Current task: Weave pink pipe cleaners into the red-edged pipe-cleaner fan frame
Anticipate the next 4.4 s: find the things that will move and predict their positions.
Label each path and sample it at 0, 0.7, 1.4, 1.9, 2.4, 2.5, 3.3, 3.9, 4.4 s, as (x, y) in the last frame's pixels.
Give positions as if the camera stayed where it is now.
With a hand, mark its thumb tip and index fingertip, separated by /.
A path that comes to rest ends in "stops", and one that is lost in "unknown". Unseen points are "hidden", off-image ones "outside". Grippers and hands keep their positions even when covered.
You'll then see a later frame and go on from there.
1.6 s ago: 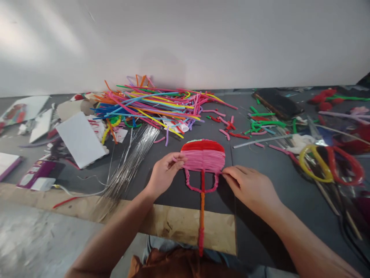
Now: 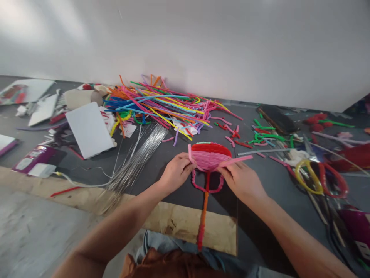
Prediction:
pink pipe cleaner: (219, 166) (218, 166) (216, 164) (215, 164) (212, 165) (211, 165) (209, 162) (209, 160) (219, 165)
left hand: (195, 165)/(197, 168) (203, 166)/(203, 167) (203, 167)/(202, 168) (205, 167)/(204, 168) (203, 166)/(204, 168) (203, 166)/(204, 168) (204, 165)/(204, 167) (206, 164)/(200, 174) (204, 162)/(200, 168)
right hand: (220, 168)/(219, 169) (218, 169)/(214, 167) (215, 166)/(213, 167) (216, 167)/(212, 168) (215, 167)/(210, 168) (213, 167)/(209, 168) (212, 166)/(208, 166) (212, 165)/(207, 159) (214, 166)/(213, 166)

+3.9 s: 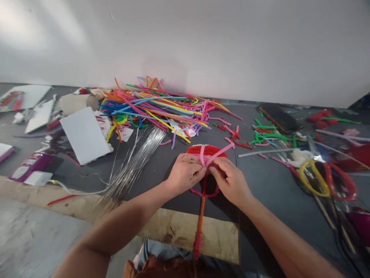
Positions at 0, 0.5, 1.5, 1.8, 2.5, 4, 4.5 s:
pink pipe cleaner: (208, 163) (218, 169) (219, 180) (222, 181) (223, 182) (213, 174) (211, 175)
left hand: (205, 167)/(200, 178) (203, 165)/(199, 172) (191, 165)/(193, 168) (192, 164)/(193, 167) (195, 183)/(210, 180) (210, 207)/(209, 177) (200, 197)/(207, 176)
right hand: (212, 169)/(206, 162) (213, 170)/(212, 170) (219, 176)/(214, 180) (215, 177)/(207, 175) (213, 178)/(206, 178) (249, 172)/(239, 168) (226, 180)/(213, 177)

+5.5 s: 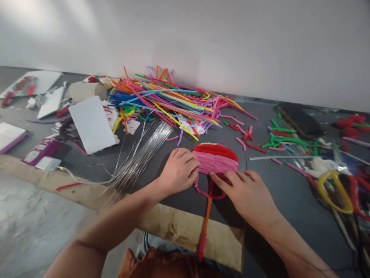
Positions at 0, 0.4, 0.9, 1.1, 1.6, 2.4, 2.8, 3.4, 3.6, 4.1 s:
pink and red pipe-cleaner fan: (213, 167) (214, 167) (215, 166) (216, 165) (217, 165) (215, 167) (216, 167) (221, 167) (231, 168) (231, 171)
pink pipe cleaner: (213, 174) (219, 174) (220, 174) (220, 173) (222, 174) (218, 174) (220, 175) (232, 180) (238, 183) (235, 184)
left hand: (196, 167)/(198, 168) (212, 211)/(214, 181) (215, 207)/(213, 175) (218, 208)/(216, 174) (219, 202)/(216, 173) (200, 197)/(199, 169) (199, 190)/(198, 168) (200, 166)/(202, 143) (205, 164)/(196, 130) (226, 194)/(232, 182)
right hand: (227, 185)/(213, 175) (226, 184)/(214, 174) (237, 183)/(225, 179) (238, 182)/(226, 180) (244, 182)/(230, 183) (232, 185)/(217, 175) (238, 176)/(224, 169) (247, 165)/(246, 149) (258, 165)/(253, 151) (262, 166)/(258, 151)

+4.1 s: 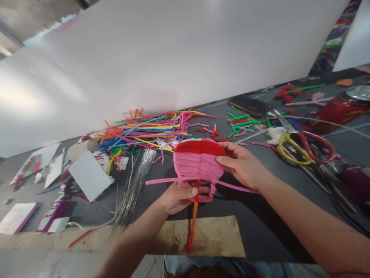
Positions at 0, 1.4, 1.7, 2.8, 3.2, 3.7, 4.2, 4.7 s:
pink and red pipe-cleaner fan: (199, 170) (189, 166) (188, 166) (192, 168) (192, 167) (191, 166) stops
pink pipe cleaner: (205, 179) (193, 175) (192, 174) (195, 176) (195, 176) (193, 173) stops
left hand: (197, 190)/(206, 178) (181, 172)/(194, 173) (180, 171)/(194, 172) (185, 172)/(200, 181) (186, 172)/(200, 176) (186, 172)/(199, 175) (189, 175)/(192, 171) (189, 174)/(189, 173)
right hand: (217, 157)/(214, 146) (210, 172)/(214, 179) (206, 172)/(205, 177) (206, 175)/(202, 173) (207, 175)/(201, 170) (205, 168)/(203, 163) (205, 170)/(202, 162) (203, 172)/(200, 166)

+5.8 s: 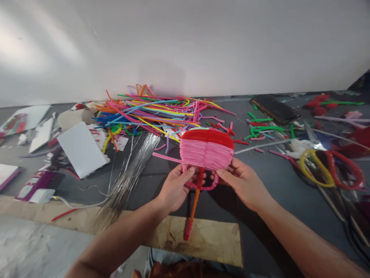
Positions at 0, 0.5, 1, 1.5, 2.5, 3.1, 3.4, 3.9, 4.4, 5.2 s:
pink and red pipe-cleaner fan: (205, 158) (206, 158) (206, 158) (205, 158) (214, 163) (205, 167) (197, 158) (201, 161) stops
pink pipe cleaner: (205, 168) (205, 168) (207, 167) (206, 167) (207, 171) (198, 180) (194, 170) (201, 169) stops
left hand: (197, 168)/(195, 169) (197, 168)/(197, 168) (197, 168)/(197, 170) (198, 169)/(196, 168) (206, 182)/(210, 173) (205, 181)/(207, 183) (194, 172)/(200, 174) (200, 173)/(204, 173) (203, 176)/(200, 174) (197, 168)/(198, 173)
right hand: (217, 170)/(214, 160) (218, 169)/(215, 160) (218, 168)/(217, 160) (219, 167)/(220, 153) (213, 173)/(213, 175) (211, 188)/(201, 189) (238, 163)/(238, 154) (217, 169)/(216, 177) (215, 173)/(211, 173) (219, 168)/(216, 177)

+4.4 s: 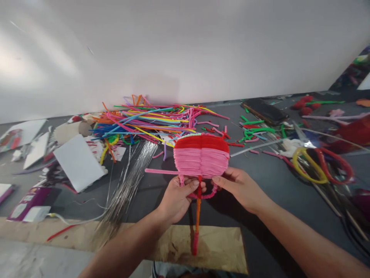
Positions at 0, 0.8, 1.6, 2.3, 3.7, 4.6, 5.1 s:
pink and red pipe-cleaner fan: (201, 165) (199, 166) (198, 165) (197, 169) (195, 171) (188, 167) (188, 166)
pink pipe cleaner: (201, 175) (200, 176) (198, 175) (195, 180) (195, 182) (189, 179) (189, 179)
left hand: (201, 182)/(199, 180) (195, 174)/(197, 179) (198, 178)/(197, 179) (198, 183)/(196, 182) (199, 182)/(201, 184) (196, 177)/(197, 178) (196, 179)/(196, 179)
right hand: (213, 178)/(209, 178) (217, 173)/(215, 182) (213, 175)/(216, 171) (212, 183)/(211, 184) (212, 182)/(212, 185) (214, 181)/(211, 177) (212, 183)/(210, 185)

